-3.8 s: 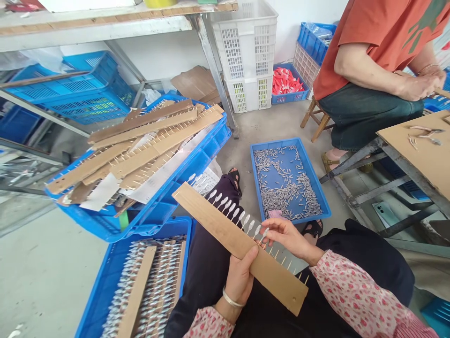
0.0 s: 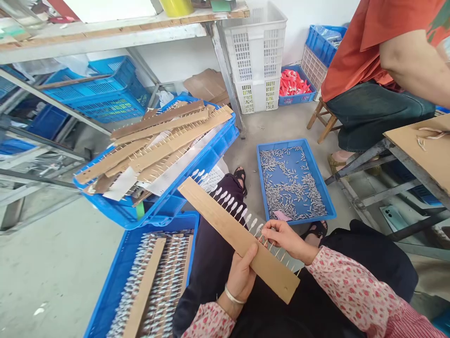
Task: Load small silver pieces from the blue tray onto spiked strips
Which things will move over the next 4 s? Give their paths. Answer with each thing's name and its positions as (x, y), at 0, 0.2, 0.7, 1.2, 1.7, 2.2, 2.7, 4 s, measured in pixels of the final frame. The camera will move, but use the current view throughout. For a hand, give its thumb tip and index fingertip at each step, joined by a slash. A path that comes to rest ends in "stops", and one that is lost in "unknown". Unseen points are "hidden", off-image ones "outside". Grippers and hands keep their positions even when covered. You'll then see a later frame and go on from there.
right hand: (260, 232)/(264, 236) (261, 233)/(265, 237) (267, 225)/(270, 232) (263, 235)/(266, 241) (269, 224)/(269, 223) (273, 216)/(269, 222) (269, 230)/(269, 229) (270, 228)/(267, 228)

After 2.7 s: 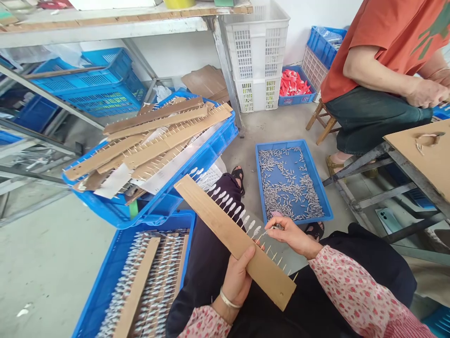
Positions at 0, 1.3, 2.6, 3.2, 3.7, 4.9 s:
handful of small silver pieces: (277, 226) (279, 226) (273, 232) (271, 236) (277, 238) (280, 228)
right hand: (267, 231)/(268, 231) (269, 230)/(266, 230) (261, 234)/(263, 235) (258, 240)/(259, 238) (269, 226)/(267, 227) (272, 235)/(271, 232)

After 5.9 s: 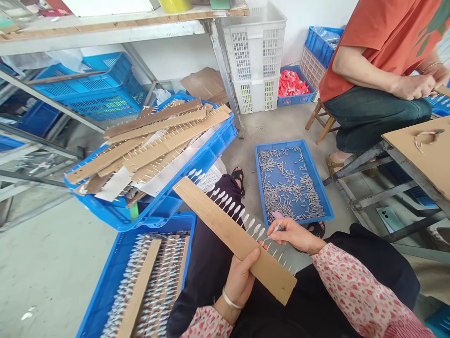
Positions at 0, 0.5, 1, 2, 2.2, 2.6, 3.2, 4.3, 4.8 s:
right hand: (270, 235)/(269, 236) (264, 235)/(268, 234) (264, 237)/(268, 237) (277, 228)/(272, 230) (277, 225)/(273, 232) (274, 226)/(279, 231) (271, 228)/(277, 233) (276, 224)/(273, 225) (278, 226)/(274, 228)

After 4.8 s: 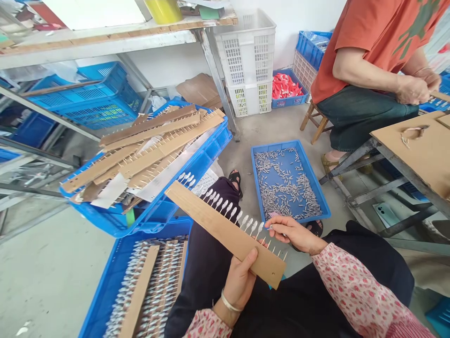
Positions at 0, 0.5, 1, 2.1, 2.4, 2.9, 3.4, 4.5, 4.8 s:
right hand: (272, 225)/(268, 228) (270, 227)/(271, 230) (268, 230)/(268, 232) (270, 222)/(272, 226) (264, 236)/(267, 241) (264, 233)/(268, 239) (268, 227)/(271, 233) (269, 230)/(266, 233) (266, 242)/(268, 246)

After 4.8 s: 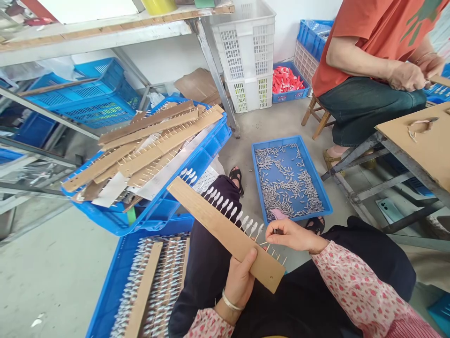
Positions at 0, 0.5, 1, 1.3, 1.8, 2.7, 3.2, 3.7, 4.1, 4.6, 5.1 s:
handful of small silver pieces: (278, 231) (276, 231) (273, 228) hidden hidden hidden (279, 234) (279, 238) (279, 239) (278, 241) hidden
right hand: (267, 240)/(268, 244) (265, 240)/(267, 245) (262, 240)/(265, 237) (263, 231)/(267, 235) (259, 238)/(265, 243) (259, 240)/(265, 247) (269, 222)/(271, 222) (269, 224)/(268, 222) (269, 225)/(267, 221) (269, 227)/(265, 221) (264, 228)/(263, 229)

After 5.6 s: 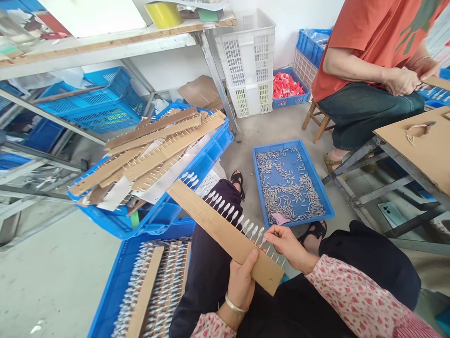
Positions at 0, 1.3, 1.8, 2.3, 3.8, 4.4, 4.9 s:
right hand: (263, 233)/(267, 241) (272, 228)/(270, 224) (272, 226)/(273, 226) (269, 229)/(272, 230) (266, 243)/(268, 235) unknown

